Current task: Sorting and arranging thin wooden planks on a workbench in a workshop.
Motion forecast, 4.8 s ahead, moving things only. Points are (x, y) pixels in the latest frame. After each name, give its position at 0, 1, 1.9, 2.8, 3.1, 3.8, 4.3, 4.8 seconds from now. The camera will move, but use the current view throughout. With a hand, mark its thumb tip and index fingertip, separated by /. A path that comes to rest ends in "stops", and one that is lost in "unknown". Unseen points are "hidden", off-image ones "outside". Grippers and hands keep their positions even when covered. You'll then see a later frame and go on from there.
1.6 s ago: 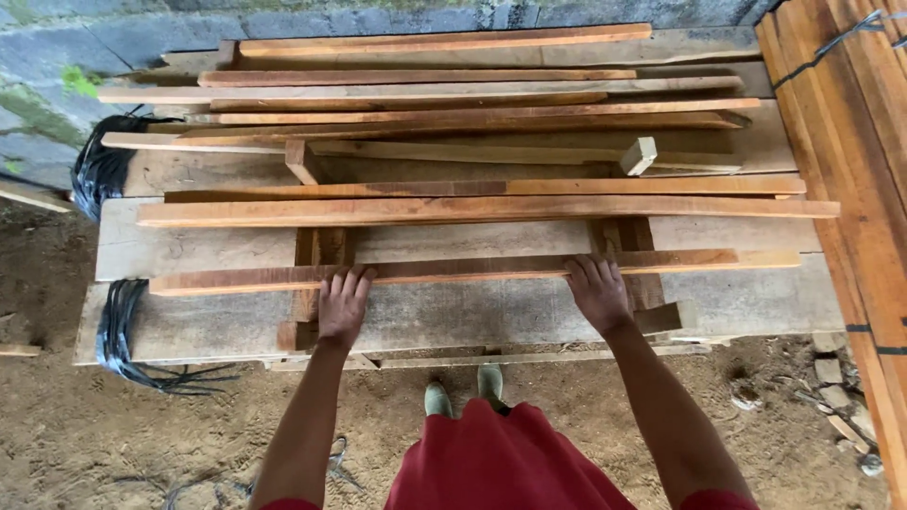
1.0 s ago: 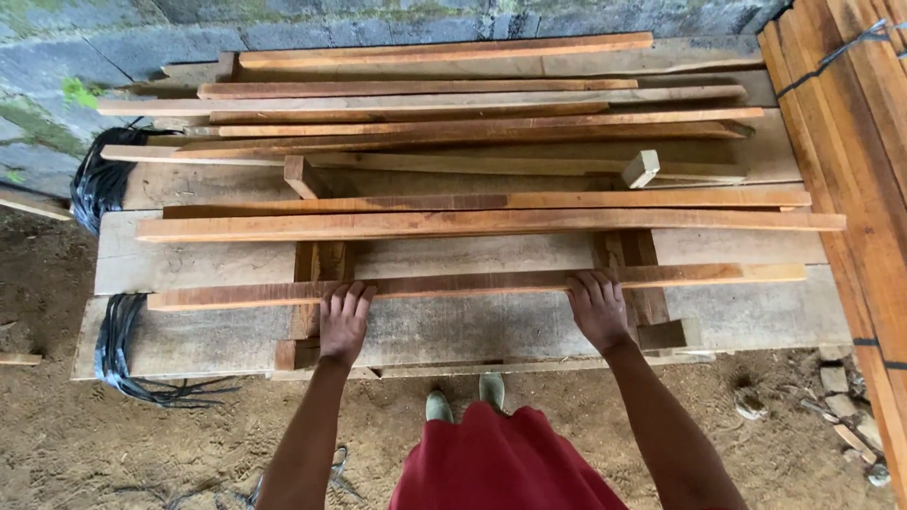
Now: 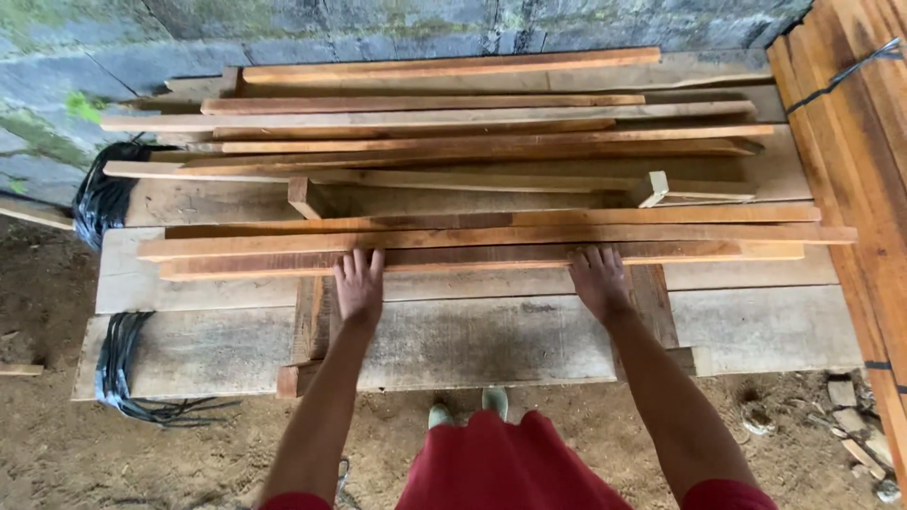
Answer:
left hand: (375, 269)/(379, 252) (422, 275)/(431, 211) (426, 277)/(435, 213) (530, 269)/(546, 208) (541, 270)/(552, 208) (543, 271)/(551, 209) (550, 270)/(555, 208) (473, 271)/(483, 211)
right hand: (570, 265)/(577, 260) (547, 261)/(550, 202) (555, 268)/(555, 208) (657, 257)/(648, 213) (672, 261)/(682, 202) (671, 265)/(676, 203) (610, 267)/(621, 212) (526, 273)/(527, 200)

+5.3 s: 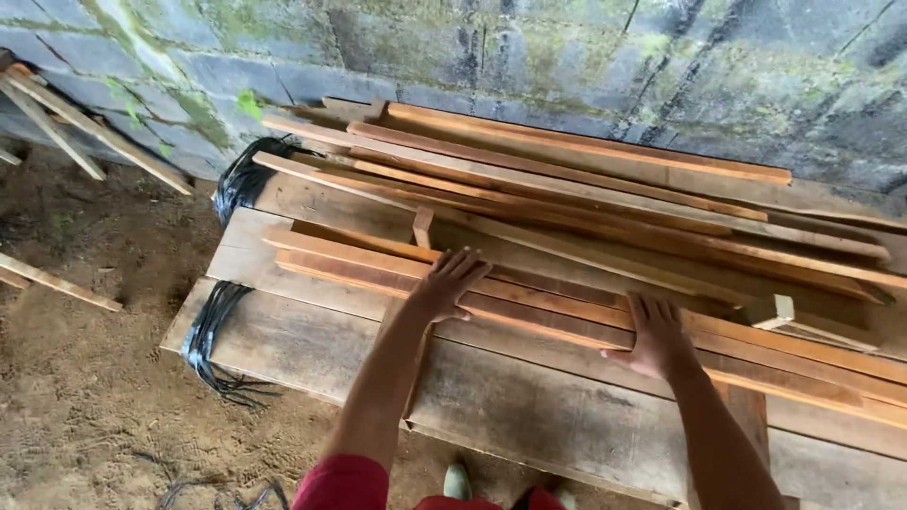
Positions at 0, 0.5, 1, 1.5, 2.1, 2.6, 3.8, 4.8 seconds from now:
long pale orange plank: (574, 307) (574, 307) (574, 307) (574, 307) (574, 307) (574, 307) (574, 307) (535, 288)
left hand: (466, 319)/(489, 267) (453, 320)/(489, 266) (456, 317)/(490, 270) (462, 301)/(478, 270) (345, 280)/(358, 227) (339, 258)/(355, 229) (332, 290)/(337, 242) (301, 234)/(292, 219)
right hand: (608, 359)/(627, 292) (611, 358)/(630, 292) (606, 356)/(626, 290) (498, 325)/(523, 265) (441, 299)/(445, 251) (439, 302)/(443, 256) (434, 301)/(436, 254) (442, 274)/(447, 259)

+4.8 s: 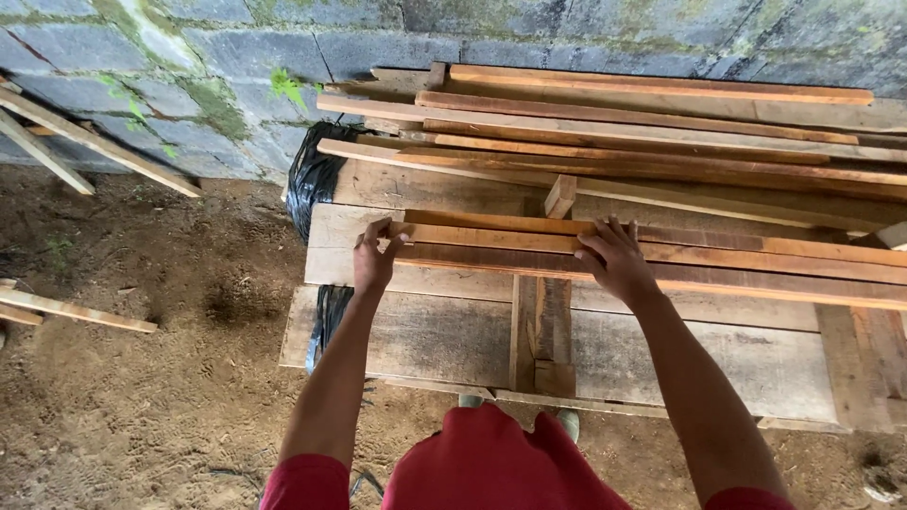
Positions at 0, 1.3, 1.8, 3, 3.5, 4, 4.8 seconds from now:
left hand: (409, 238)/(390, 221) (398, 290)/(390, 251) (396, 291)/(389, 244) (391, 276)/(365, 239) (378, 252)/(381, 225) (387, 266)/(387, 237) (385, 266)/(390, 233)
right hand: (575, 256)/(575, 240) (557, 275)/(560, 256) (563, 273)/(563, 263) (543, 267)/(546, 258) (534, 252)/(537, 234) (573, 257)/(576, 239) (548, 248)/(550, 232)

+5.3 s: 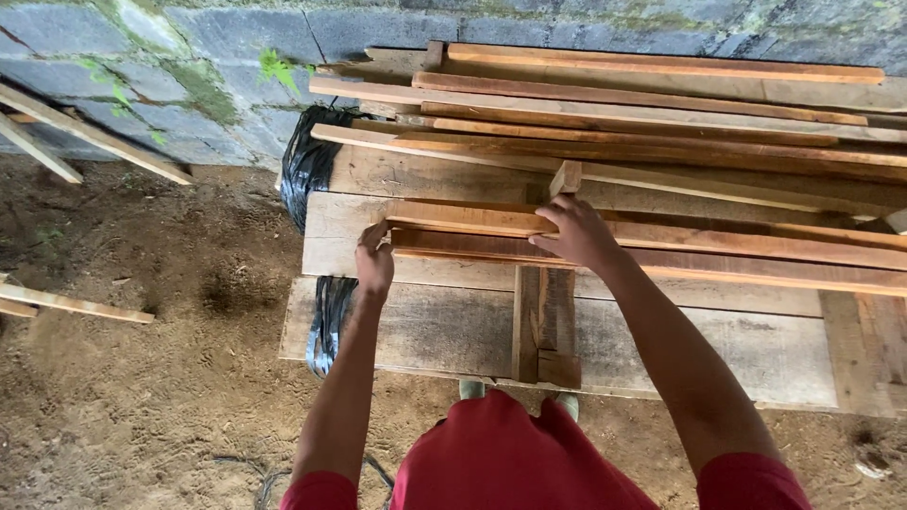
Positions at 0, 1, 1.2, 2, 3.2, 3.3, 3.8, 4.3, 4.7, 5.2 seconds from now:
long pale orange plank: (652, 237) (662, 241) (667, 242) (676, 240) (652, 237) (658, 239) stops
left hand: (392, 252)/(389, 221) (370, 246)/(366, 208) (373, 258)/(373, 211) (383, 270)/(387, 217) (399, 265)/(398, 220) (399, 265)/(396, 220) (406, 266)/(394, 216) (402, 259)/(390, 200) (397, 234)/(401, 206) (409, 204)/(415, 211)
right hand: (534, 241)/(539, 215) (543, 242)/(553, 229) (551, 244)/(559, 228) (572, 250)/(576, 225) (539, 243)/(554, 231) (540, 240)/(548, 225) (540, 241)/(541, 218) (540, 244)/(544, 227) (533, 238)/(544, 234) (514, 221)/(511, 201)

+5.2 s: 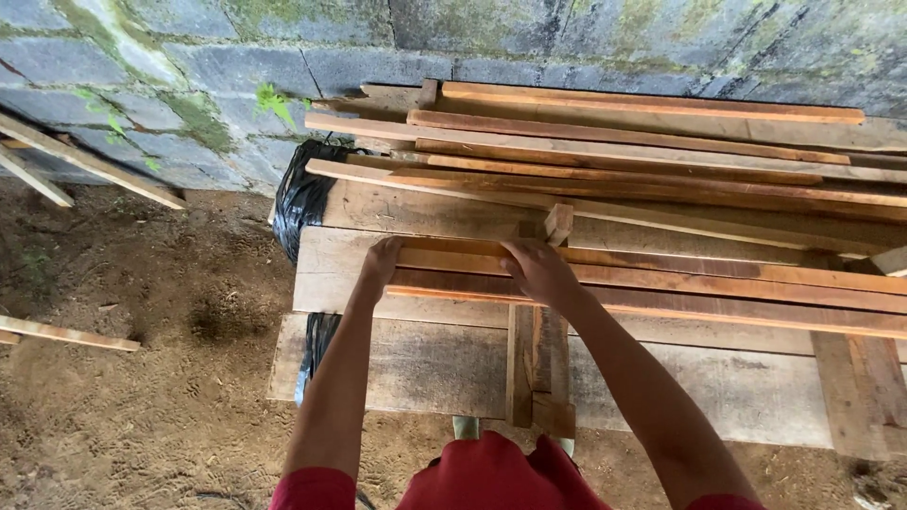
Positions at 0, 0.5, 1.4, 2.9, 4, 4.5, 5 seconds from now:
orange plank with dark patch: (658, 262) (654, 267) (679, 272) (653, 266) (670, 268) stops
left hand: (401, 240)/(406, 246) (398, 233)/(404, 240) (427, 251)/(403, 252) (378, 232)/(396, 241) (465, 303)/(465, 236) (475, 307)/(485, 244) (507, 309)/(523, 255)
right hand: (505, 261)/(502, 240) (484, 259)/(493, 240) (521, 263)/(531, 246) (487, 262)/(494, 248) (522, 309)/(522, 255) (521, 303)/(524, 253) (543, 309)/(551, 263)

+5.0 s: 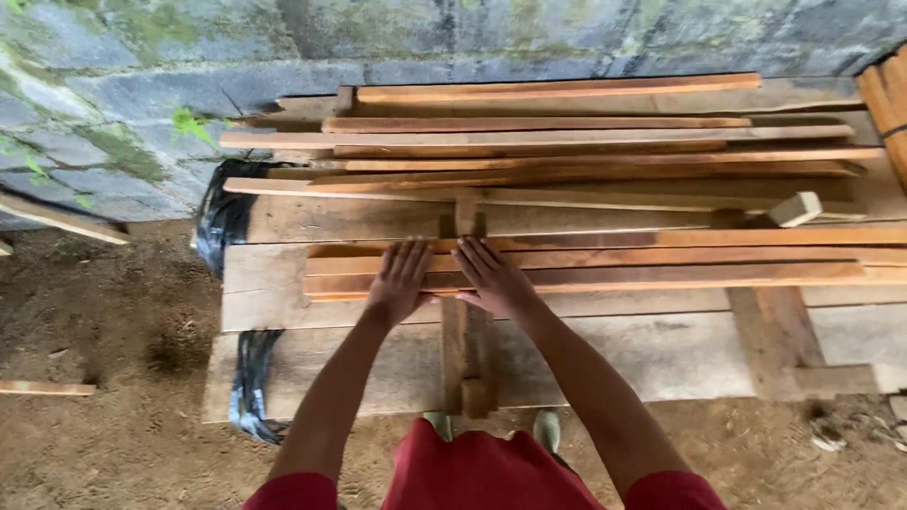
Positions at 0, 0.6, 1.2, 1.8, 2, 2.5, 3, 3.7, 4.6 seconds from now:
dark reddish-brown plank: (581, 278) (581, 278) (581, 278) (581, 278) (581, 278) (581, 278) (573, 263) (556, 281) (546, 280)
light orange plank: (609, 286) (609, 286) (609, 286) (609, 286) (609, 286) (609, 286) (595, 268) (584, 285) (580, 284)
left hand: (429, 299)/(431, 244) (469, 305)/(475, 250) (526, 293)/(550, 234) (535, 292)/(550, 235) (531, 290)/(551, 233) (520, 290)/(538, 231) (516, 273)/(503, 275) (494, 278)/(479, 289) (485, 303)/(480, 283)
right hand: (458, 294)/(453, 249) (640, 284)/(641, 226) (673, 278)/(679, 228) (671, 272)/(681, 225) (671, 272)/(680, 226) (665, 276)/(674, 228) (723, 266)/(728, 265) (715, 267)/(706, 270) (692, 292)/(689, 269)

